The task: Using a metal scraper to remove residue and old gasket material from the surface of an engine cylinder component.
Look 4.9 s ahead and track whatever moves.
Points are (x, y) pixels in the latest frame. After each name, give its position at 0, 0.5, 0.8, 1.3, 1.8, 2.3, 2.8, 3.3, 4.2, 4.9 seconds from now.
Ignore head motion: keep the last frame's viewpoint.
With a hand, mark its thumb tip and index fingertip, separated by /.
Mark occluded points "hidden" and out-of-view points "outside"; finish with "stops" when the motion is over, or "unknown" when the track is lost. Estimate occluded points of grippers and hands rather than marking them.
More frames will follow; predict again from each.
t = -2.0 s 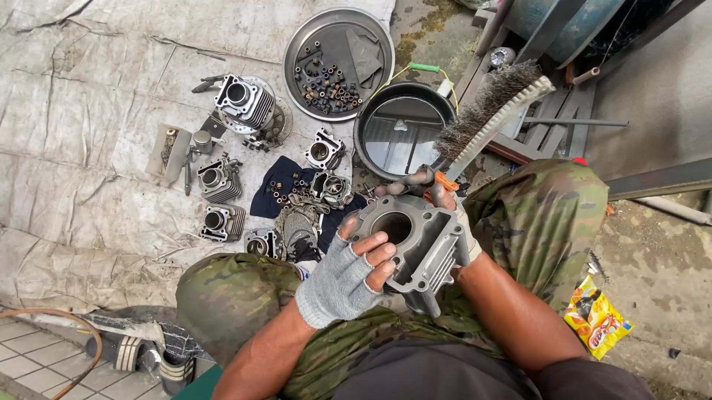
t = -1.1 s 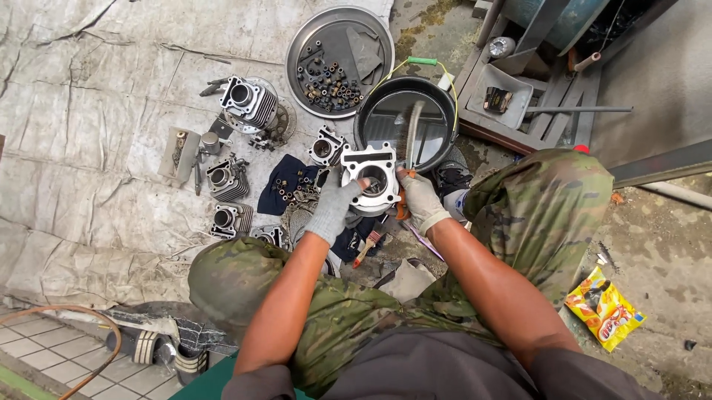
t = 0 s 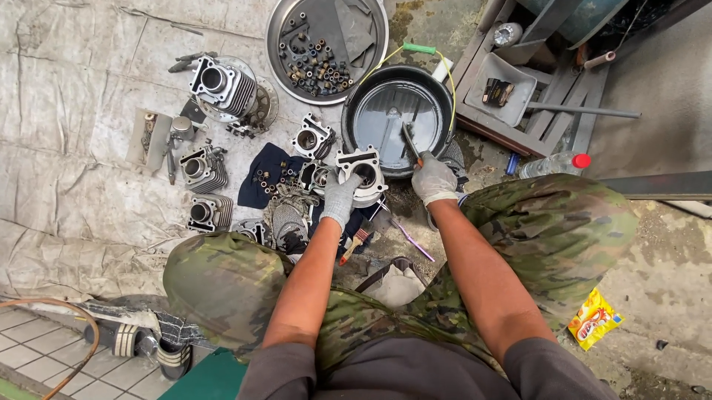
silver engine cylinder block: (362, 176) (366, 171) (369, 169) (369, 167) (370, 166) (372, 162) (369, 164) (368, 164) (371, 165) (373, 159)
wire brush with orange handle: (412, 148) (414, 135) (420, 148) (425, 146) (420, 163) (400, 179) (391, 168) (394, 177) (401, 166) (410, 135)
left hand: (362, 174)/(340, 169) (364, 172)/(345, 169) (365, 169)/(346, 169) (369, 164)/(345, 166) (370, 162)/(346, 166) (368, 165)/(350, 165) (369, 167)/(352, 166) (365, 164)/(349, 162) (371, 164)/(353, 153) (374, 156)/(351, 155)
right hand: (418, 167)/(420, 161) (421, 161)/(419, 145) (429, 174)/(427, 163) (432, 179)/(430, 163) (429, 183)/(427, 169) (413, 221)/(408, 195) (403, 206)/(394, 179) (401, 221)/(396, 191) (402, 200)/(405, 174) (387, 164)/(411, 147)

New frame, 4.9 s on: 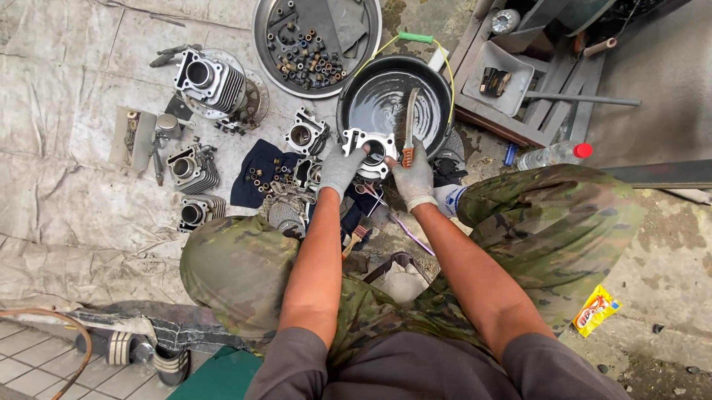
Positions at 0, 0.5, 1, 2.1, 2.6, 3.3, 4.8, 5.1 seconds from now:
wire brush with orange handle: (408, 127) (399, 125) (405, 165) (392, 138) (231, 297) hidden (414, 152) (417, 151)
left hand: (372, 150)/(347, 149) (351, 155)/(342, 155) (359, 151)/(347, 158) (358, 152)/(351, 161) (357, 153)/(345, 156) (357, 153)/(347, 158) (351, 148)/(350, 160) (356, 146)/(351, 161)
right hand: (385, 158)/(409, 139) (381, 160)/(401, 137) (406, 201)/(405, 179) (397, 176)/(394, 148) (314, 352)/(310, 335) (395, 239)/(390, 201) (421, 180)/(417, 163) (427, 172)/(425, 163)

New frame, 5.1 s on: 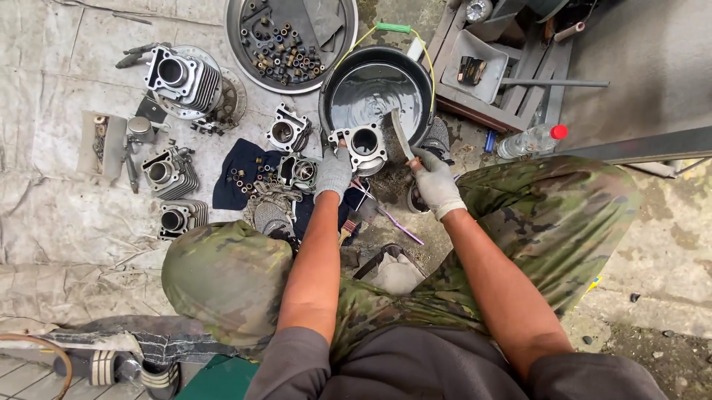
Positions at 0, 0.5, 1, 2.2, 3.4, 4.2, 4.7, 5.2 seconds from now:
wire brush with orange handle: (402, 141) (401, 145) (395, 144) (405, 148) (405, 149) (400, 147) (398, 116) (414, 130)
right hand: (413, 161)/(411, 152) (406, 176)/(404, 155) (404, 182)/(397, 159) (419, 165)/(416, 159) (413, 173)/(408, 157) (406, 174)/(401, 158) (408, 136)/(406, 129) (423, 149)/(420, 141)

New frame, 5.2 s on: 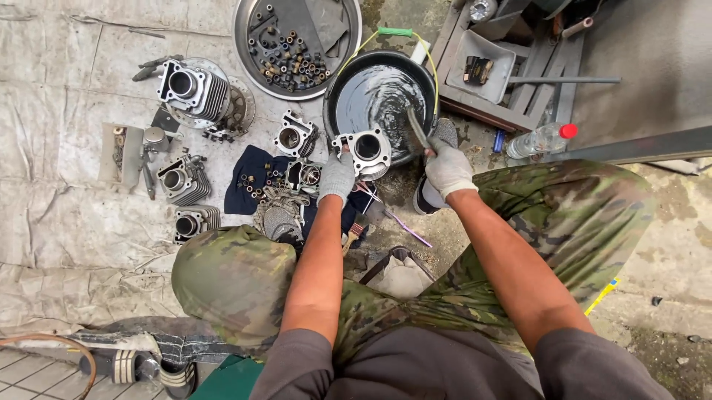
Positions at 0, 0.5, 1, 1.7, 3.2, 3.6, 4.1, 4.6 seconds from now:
wire brush with orange handle: (418, 132) (411, 165) (405, 153) (407, 158) (408, 155) (407, 153) (398, 142) (392, 129)
right hand: (428, 151)/(425, 143) (423, 190)/(421, 175) (405, 176)/(401, 161) (407, 185)/(404, 170) (414, 180)/(407, 164) (414, 176)/(408, 161) (404, 163)/(398, 149) (395, 156)/(390, 137)

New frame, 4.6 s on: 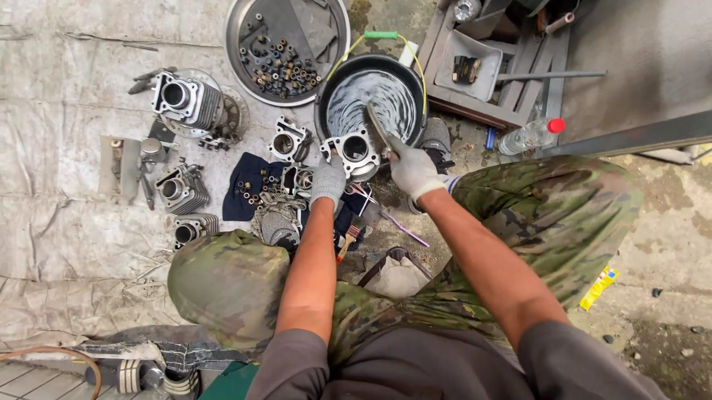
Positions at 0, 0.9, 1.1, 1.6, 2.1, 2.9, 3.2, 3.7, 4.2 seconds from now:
wire brush with orange handle: (380, 131) (379, 142) (385, 144) (389, 151) (384, 146) (382, 142) (377, 136) (393, 162) (385, 145)
right hand: (384, 157)/(379, 140) (390, 171)/(386, 152) (395, 172)/(389, 154) (404, 186)/(397, 164) (401, 181)/(390, 159) (406, 171)/(392, 154) (387, 169)/(382, 151) (398, 190)/(398, 171) (386, 173)/(387, 154)

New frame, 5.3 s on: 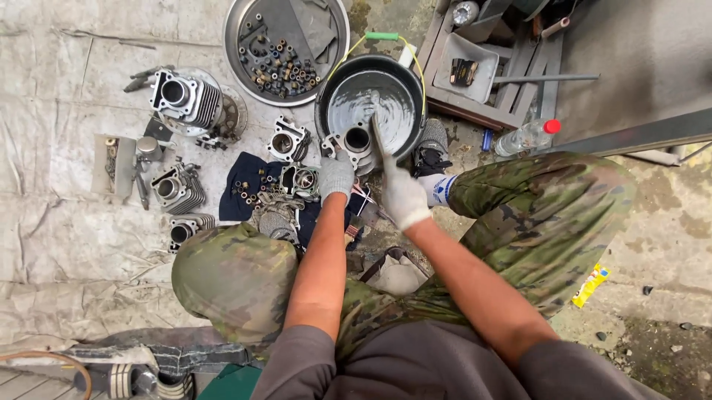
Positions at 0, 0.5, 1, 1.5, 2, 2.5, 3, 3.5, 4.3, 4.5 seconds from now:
wire brush with orange handle: (379, 144) (381, 160) (381, 144) (379, 138) (381, 161) (387, 149) (392, 150) (397, 135) (394, 112) (391, 125)
right hand: (383, 182)/(383, 152) (395, 207)/(389, 176) (386, 186)/(384, 157) (383, 177)/(383, 152) (393, 207)/(389, 179) (395, 186)/(392, 165) (406, 179)/(401, 161) (403, 161)/(402, 146) (411, 141)/(411, 124) (395, 151)/(396, 139)

